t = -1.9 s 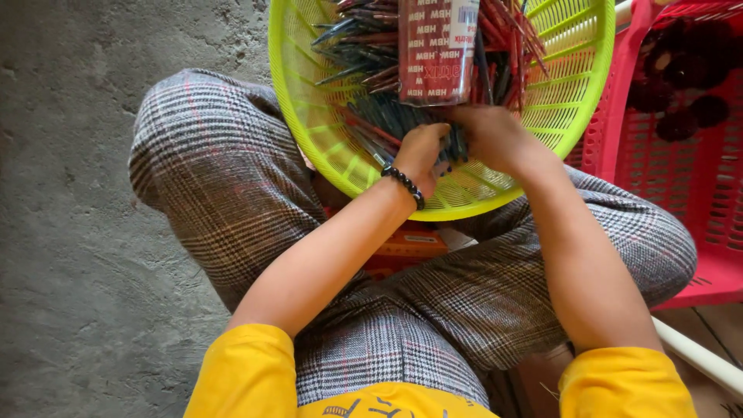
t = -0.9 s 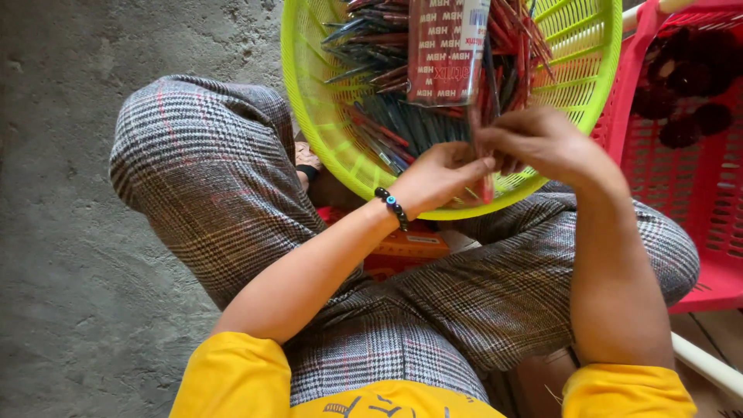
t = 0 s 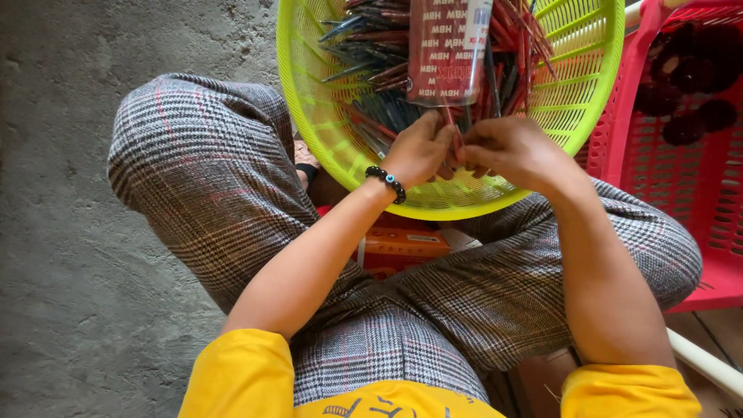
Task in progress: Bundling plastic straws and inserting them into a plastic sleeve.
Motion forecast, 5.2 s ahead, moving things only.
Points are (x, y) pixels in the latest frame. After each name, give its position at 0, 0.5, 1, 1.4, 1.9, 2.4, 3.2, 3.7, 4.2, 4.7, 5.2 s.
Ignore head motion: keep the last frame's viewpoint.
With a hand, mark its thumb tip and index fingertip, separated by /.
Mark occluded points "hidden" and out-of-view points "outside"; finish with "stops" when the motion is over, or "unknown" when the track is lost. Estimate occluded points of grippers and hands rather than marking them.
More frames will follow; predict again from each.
clear plastic HBW pen container: (447, 50) (447, 50) (447, 50) (447, 50) (447, 50) (447, 50) (447, 50) (447, 50) (449, 60) (473, 25) (455, 19)
red pen: (454, 130) (439, 103) (424, 94) hidden hidden hidden hidden hidden hidden hidden hidden
red pen: hidden hidden hidden hidden hidden hidden hidden (483, 155) (460, 158) (500, 104) (495, 52)
left hand: (454, 126)/(450, 134) (430, 122)/(440, 119) (423, 131)/(429, 118) (426, 127)/(424, 104) (445, 131)/(446, 121) (477, 124)/(482, 120) (461, 128)/(462, 120) (432, 129)/(397, 110) (462, 87)/(392, 44) outside outside
right hand: (462, 151)/(465, 149) (445, 132)/(445, 125) (447, 142)/(433, 111) (448, 155)/(430, 102) (511, 123)/(501, 113) (489, 107)/(479, 55) (505, 105)/(510, 83) (509, 144)/(502, 130) (492, 155)/(491, 145) (552, 139)/(546, 124) (513, 92)/(517, 76)

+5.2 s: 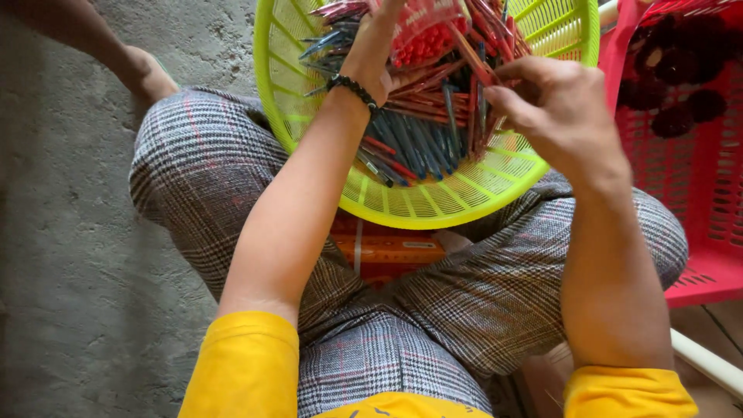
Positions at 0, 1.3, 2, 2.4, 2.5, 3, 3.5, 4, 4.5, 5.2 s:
clear plastic HBW pen container: (427, 26) outside stops
red pen: hidden hidden hidden hidden hidden (448, 117) (444, 70) (428, 53) hidden hidden
left hand: (397, 1)/outside (430, 85)/(439, 75) (424, 96)/(429, 92) (409, 109)/(406, 117) (416, 113)/(414, 118) (445, 97)/(447, 94) (434, 76)/(438, 71) (430, 75)/(435, 74) (421, 59)/(430, 61) (404, 94)/(403, 81)
right hand: (489, 93)/(493, 76) (429, 67)/(424, 68) (472, 89)/(459, 78) (448, 121)/(449, 116) (446, 127)/(444, 122) (454, 128)/(458, 122) (457, 86)/(450, 86) (447, 70)/(446, 64) (449, 72)/(438, 53) (446, 108)/(434, 94)

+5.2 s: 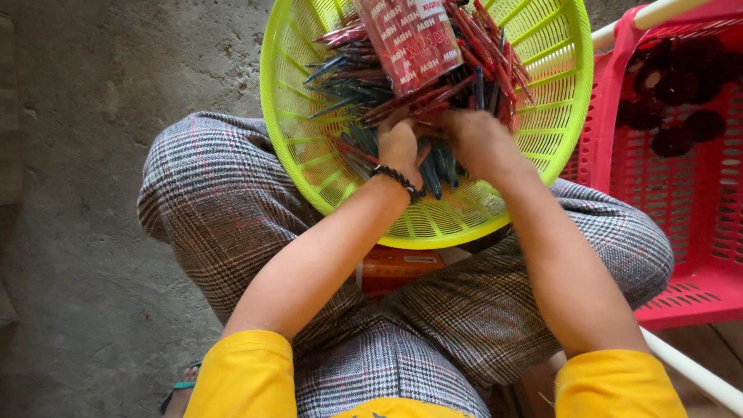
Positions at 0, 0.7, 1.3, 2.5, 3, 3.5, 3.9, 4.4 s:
left hand: (410, 118)/(410, 106) (428, 123)/(437, 111) (435, 155)/(430, 150) (458, 105)/(460, 93) (451, 101)/(452, 79) (450, 100)/(446, 72) (455, 118)/(453, 107) (444, 156)/(451, 121)
right hand: (451, 132)/(439, 118) (452, 167)/(447, 152) (450, 149)/(444, 142) (467, 117)/(461, 111) (456, 89)/(456, 83) (449, 77)/(448, 77) (452, 84)/(457, 90) (482, 114)/(469, 93)

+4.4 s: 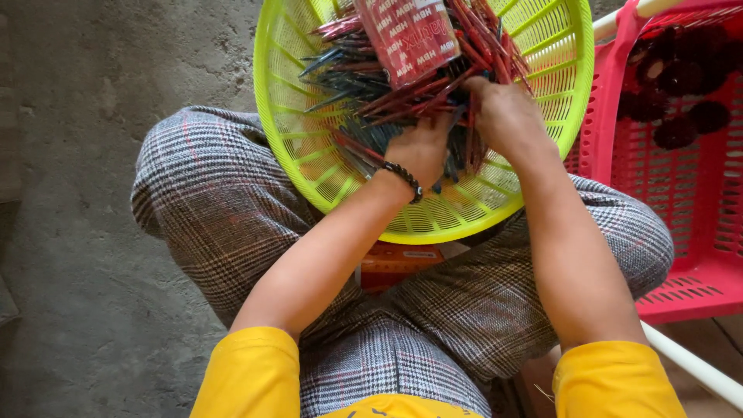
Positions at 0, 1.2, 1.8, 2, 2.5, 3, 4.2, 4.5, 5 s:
red pen: hidden hidden (457, 102) (454, 85) (432, 82) (427, 74) hidden hidden hidden
left hand: (442, 150)/(449, 114) (464, 159)/(449, 167) (471, 134)/(472, 131) (469, 126)/(472, 120) (442, 105)/(450, 99) (433, 92)/(438, 88) (419, 118)/(421, 109) (418, 138)/(417, 125) (416, 140)/(421, 137)
right hand: (481, 107)/(467, 86) (487, 134)/(484, 130) (497, 123)/(499, 110) (480, 110)/(476, 105) (449, 103)/(443, 86) (451, 98)/(443, 76) (445, 123)/(437, 86) (445, 149)/(431, 128) (443, 152)/(437, 135)

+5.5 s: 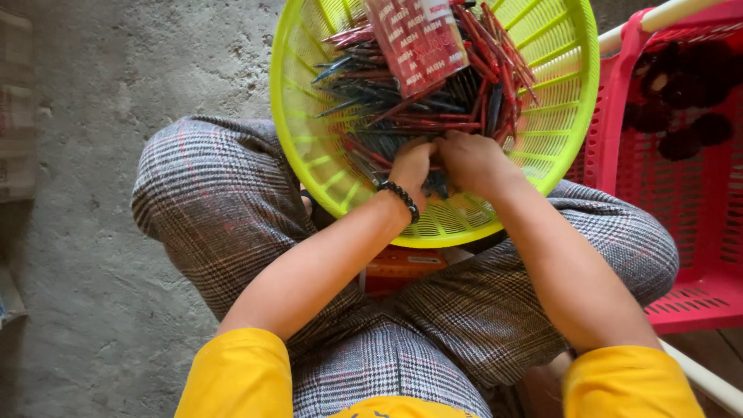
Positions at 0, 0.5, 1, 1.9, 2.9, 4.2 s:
red pen: hidden (493, 130) (487, 111) (456, 89) hidden hidden
left hand: (433, 140)/(440, 141) (484, 140)/(485, 122) (451, 101)/(456, 101) (452, 99)/(457, 95) (455, 109)/(452, 79) (458, 133)/(436, 89)
right hand: (451, 173)/(442, 152) (512, 136)/(510, 128) (542, 133)/(536, 123) (473, 103)/(465, 99) (457, 79)/(456, 80) (465, 126)/(452, 75)

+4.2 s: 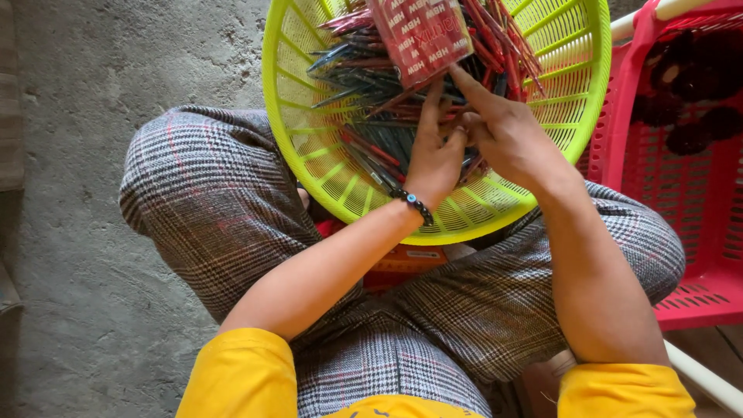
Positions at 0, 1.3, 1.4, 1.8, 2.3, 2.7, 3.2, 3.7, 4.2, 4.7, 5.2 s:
red pen: hidden (453, 108) (448, 103) (443, 87) hidden hidden hidden hidden hidden hidden hidden
left hand: (461, 126)/(439, 80) (457, 114)/(467, 111) (447, 107)/(459, 103) (443, 104)/(446, 101) (441, 111)/(434, 86) (468, 133)/(437, 78) (460, 140)/(438, 77) (449, 134)/(429, 77) (425, 124)/(425, 118) (432, 133)/(433, 129) (471, 151)/(472, 143)
right hand: (469, 119)/(456, 65) (479, 147)/(484, 131) (471, 145)/(470, 127) (459, 116)/(461, 111) (446, 92)/(448, 82) (455, 83)/(452, 74) (462, 109)/(447, 77) (458, 129)/(443, 73) (473, 109)/(457, 98) (443, 136)/(437, 124) (478, 156)/(479, 140)

